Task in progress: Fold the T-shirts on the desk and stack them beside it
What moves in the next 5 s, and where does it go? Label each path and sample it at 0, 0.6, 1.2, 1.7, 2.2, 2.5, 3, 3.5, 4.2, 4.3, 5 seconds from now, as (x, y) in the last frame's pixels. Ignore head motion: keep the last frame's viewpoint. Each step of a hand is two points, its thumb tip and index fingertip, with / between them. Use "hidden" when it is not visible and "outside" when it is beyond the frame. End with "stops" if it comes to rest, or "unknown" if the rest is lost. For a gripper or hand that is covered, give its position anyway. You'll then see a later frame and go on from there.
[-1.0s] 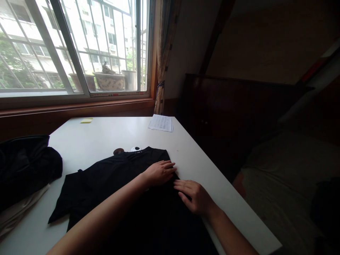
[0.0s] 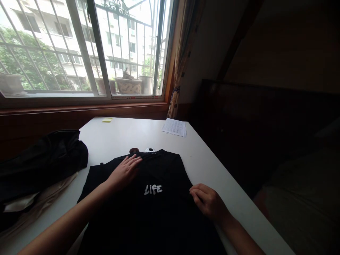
black T-shirt with white LIFE print: (149, 209) (143, 207) (145, 202) (142, 201) (138, 202) (143, 202) stops
left hand: (137, 169)/(143, 160) (94, 172)/(94, 161) (92, 169)/(93, 161) (92, 166)/(95, 157) (111, 199)/(119, 188) (102, 205)/(104, 187) (105, 197)/(107, 192) (101, 200)/(106, 195) (96, 203)/(102, 200) (97, 203)/(102, 200) (94, 205)/(106, 199)
right hand: (194, 195)/(190, 196) (162, 168)/(164, 159) (165, 165)/(166, 156) (139, 166)/(137, 165) (121, 171)/(124, 164) (129, 167)/(133, 159) (130, 167)/(132, 158) (124, 158)/(128, 149) (119, 159)/(119, 150) (121, 161)/(122, 150) (127, 166)/(122, 160)

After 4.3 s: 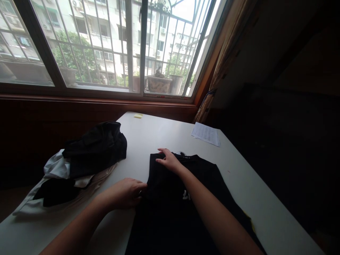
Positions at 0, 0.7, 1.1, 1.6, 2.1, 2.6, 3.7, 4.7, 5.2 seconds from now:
black T-shirt with white LIFE print: (184, 209) (185, 211) (184, 210) (184, 209) (184, 207) (186, 209) (184, 208) (183, 202) (184, 205)
left hand: (140, 199)/(144, 198) (138, 201)/(149, 198) (141, 202)/(147, 203) (149, 193)/(157, 180) (158, 207)/(166, 186) (158, 204)/(166, 184) (157, 153)/(155, 154) (154, 152)/(155, 152) (154, 152)/(155, 152)
right hand: (157, 161)/(158, 150) (164, 167)/(159, 160) (153, 166)/(150, 157) (153, 163)/(151, 154) (154, 159)/(153, 150) (205, 158)/(203, 151) (176, 154)/(176, 155) (172, 150)/(173, 151) (194, 152)/(191, 154)

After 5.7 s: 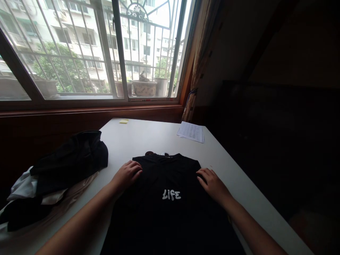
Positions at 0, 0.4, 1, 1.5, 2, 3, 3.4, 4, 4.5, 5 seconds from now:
black T-shirt with white LIFE print: (169, 209) (168, 206) (161, 200) (159, 200) (164, 202) (185, 208) (181, 210) (180, 212) (177, 215) (171, 217)
left hand: (142, 171)/(143, 170) (136, 169)/(139, 161) (126, 162)/(129, 156) (122, 159)/(126, 153) (123, 159)/(127, 152) (118, 216)/(125, 197) (100, 250)/(112, 236) (145, 171)/(146, 160) (134, 171)/(133, 161) (112, 200)/(110, 183)
right hand: (199, 177)/(196, 174) (196, 172)/(192, 166) (180, 158)/(180, 153) (180, 167)/(178, 160) (235, 244)/(240, 245) (238, 186)/(238, 188) (222, 173)/(223, 172) (233, 211)/(235, 198) (234, 210)/(236, 194) (216, 192)/(214, 177)

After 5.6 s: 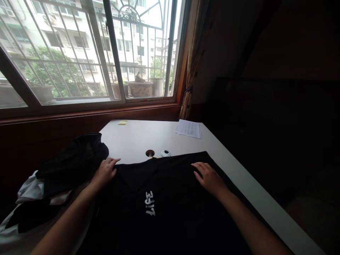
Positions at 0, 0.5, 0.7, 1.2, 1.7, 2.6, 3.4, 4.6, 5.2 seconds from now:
left hand: (115, 168)/(121, 160) (115, 166)/(120, 164) (115, 166)/(118, 165) (111, 167)/(115, 167) (125, 170)/(132, 162) unknown
right hand: (196, 172)/(191, 165) (158, 161)/(154, 154) (153, 160)/(150, 159) (155, 159)/(151, 160) (148, 167)/(144, 161) (157, 165)/(154, 160) (160, 163)/(157, 158) (157, 162)/(155, 156) (157, 162)/(155, 157)

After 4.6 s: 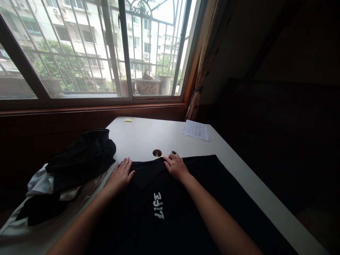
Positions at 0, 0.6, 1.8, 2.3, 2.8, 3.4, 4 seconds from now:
right hand: (165, 163)/(163, 157) (165, 163)/(162, 157) (172, 162)/(169, 158) (167, 166)/(162, 160) (160, 166)/(157, 159) (168, 171)/(165, 162) (164, 185)/(159, 179)

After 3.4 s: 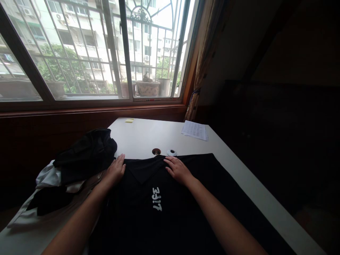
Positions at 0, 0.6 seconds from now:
left hand: (124, 165)/(125, 156) (123, 165)/(128, 164)
right hand: (167, 168)/(163, 160) (162, 180)/(157, 175)

